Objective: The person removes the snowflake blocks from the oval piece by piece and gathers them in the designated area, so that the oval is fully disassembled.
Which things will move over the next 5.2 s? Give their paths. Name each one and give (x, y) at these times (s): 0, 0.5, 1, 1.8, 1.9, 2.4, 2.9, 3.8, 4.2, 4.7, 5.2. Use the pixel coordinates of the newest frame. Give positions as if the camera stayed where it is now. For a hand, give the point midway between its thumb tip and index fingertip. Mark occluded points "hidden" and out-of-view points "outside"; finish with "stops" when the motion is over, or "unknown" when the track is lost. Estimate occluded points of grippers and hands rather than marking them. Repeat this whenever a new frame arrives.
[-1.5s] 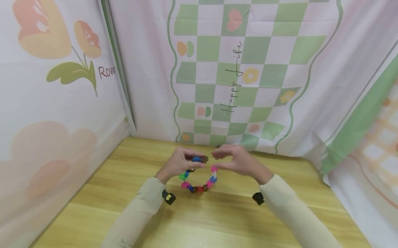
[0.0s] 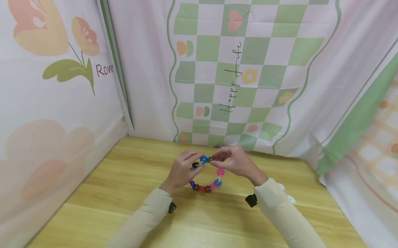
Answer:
brown snowflake block: (211, 158) (212, 159) (230, 153) (296, 179) (297, 182) (293, 187) (293, 190) stops
right hand: (220, 162) (215, 162) (234, 156) (300, 181) (302, 185) (297, 190) (300, 181) (233, 156) (216, 156) (216, 156) (219, 157)

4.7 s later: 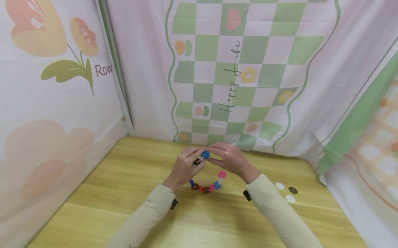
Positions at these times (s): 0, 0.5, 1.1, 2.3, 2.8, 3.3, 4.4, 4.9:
curved chain of colorful snowflake blocks: (201, 189) (202, 191) (192, 195) (190, 191) (190, 191) (191, 192) (197, 190) (197, 190)
blue snowflake block: (205, 155) (208, 155) (207, 157) (282, 156) (309, 194) (305, 200) hidden (304, 203)
white snowflake block: (201, 158) (204, 159) (203, 159) (197, 158) (198, 159) (199, 160) (207, 163) (208, 164)
green snowflake block: hidden (192, 172) (185, 174) (183, 172) hidden hidden hidden hidden
left hand: (213, 154) (213, 160) (212, 161) (205, 161) (207, 162) (207, 163) (216, 166) (216, 166)
right hand: (214, 156) (218, 157) (214, 159) (285, 157) (313, 194) (309, 201) (253, 168) (218, 165)

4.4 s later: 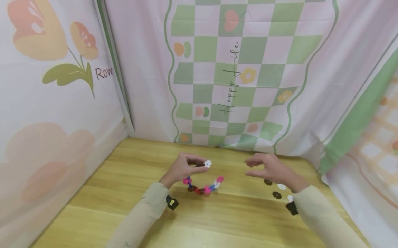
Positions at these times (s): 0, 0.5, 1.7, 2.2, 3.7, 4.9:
white snowflake block: (208, 163) (208, 164) (211, 167) (213, 168) (231, 163) (310, 188)
brown snowflake block: hidden hidden (206, 169) (208, 172) (214, 174) (204, 170)
blue snowflake block: hidden hidden (200, 175) (201, 179) (207, 180) (198, 178)
left hand: (216, 166) (216, 167) (217, 171) (217, 173) (223, 175) (214, 172)
right hand: (253, 168) (218, 165) (219, 169) (218, 171) (238, 166) (313, 190)

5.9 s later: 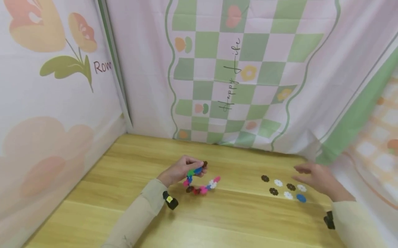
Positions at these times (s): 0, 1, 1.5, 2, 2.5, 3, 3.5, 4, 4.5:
brown snowflake block: (205, 165) (206, 165) (207, 166) (208, 159) (208, 159) (249, 154) (307, 182) (314, 197) (312, 198)
blue snowflake block: (198, 171) (199, 170) (200, 170) (203, 163) (203, 163) (197, 161) stops
green snowflake block: (191, 173) (191, 172) (192, 173) (197, 165) (197, 165) (191, 163) stops
right hand: (301, 173) (212, 169) (209, 168) (214, 160) (216, 159) (255, 156) (311, 186) (319, 199) (319, 195)

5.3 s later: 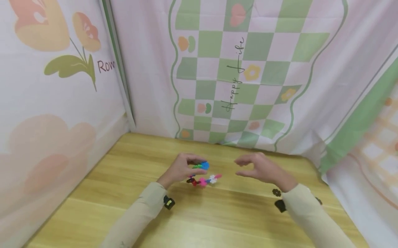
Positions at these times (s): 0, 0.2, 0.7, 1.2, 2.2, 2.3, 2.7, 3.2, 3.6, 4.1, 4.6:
curved chain of colorful snowflake blocks: (195, 183) (194, 182) (195, 183) (200, 184) (195, 183) (195, 185) (198, 186) (199, 184) (199, 188) (199, 189) (186, 183)
blue snowflake block: (205, 166) (205, 166) (205, 165) (207, 165) (210, 167) (211, 168) (216, 168) (218, 170) (218, 171) (218, 171) (265, 172)
green snowflake block: (198, 167) (198, 167) (198, 166) (200, 166) (205, 169) (207, 169) (212, 169) (214, 171) (214, 172) (214, 173) (196, 164)
left hand: (215, 167) (215, 168) (214, 167) (213, 170) (214, 170) (215, 170) (220, 171) (222, 174) (222, 175) (221, 175) (206, 166)
right hand: (244, 168) (227, 166) (213, 169) (214, 168) (214, 170) (215, 170) (220, 171) (223, 173) (222, 174) (224, 173) (270, 174)

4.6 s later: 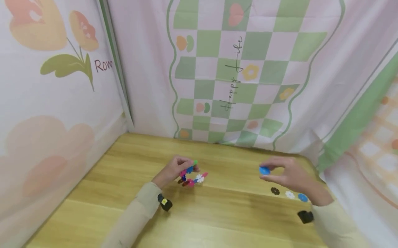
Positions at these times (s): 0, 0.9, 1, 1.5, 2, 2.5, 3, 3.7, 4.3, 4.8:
curved chain of colorful snowflake blocks: (185, 183) (186, 186) (185, 186) (186, 186) (190, 189) (190, 190) (191, 190) (194, 186) (194, 187) (197, 189)
blue snowflake block: (264, 171) (306, 214) stops
green snowflake block: (195, 163) (195, 164) (196, 164) (196, 164) (201, 163) (201, 163) (201, 163) (203, 159) (206, 159) (218, 150)
left hand: (205, 166) (205, 166) (205, 166) (206, 165) (210, 164) (211, 164) (210, 165) (212, 165) stops
right hand: (269, 173) (310, 218) (310, 218) (305, 209) (254, 177) (209, 166) (207, 164) (211, 160) (213, 161) (226, 152)

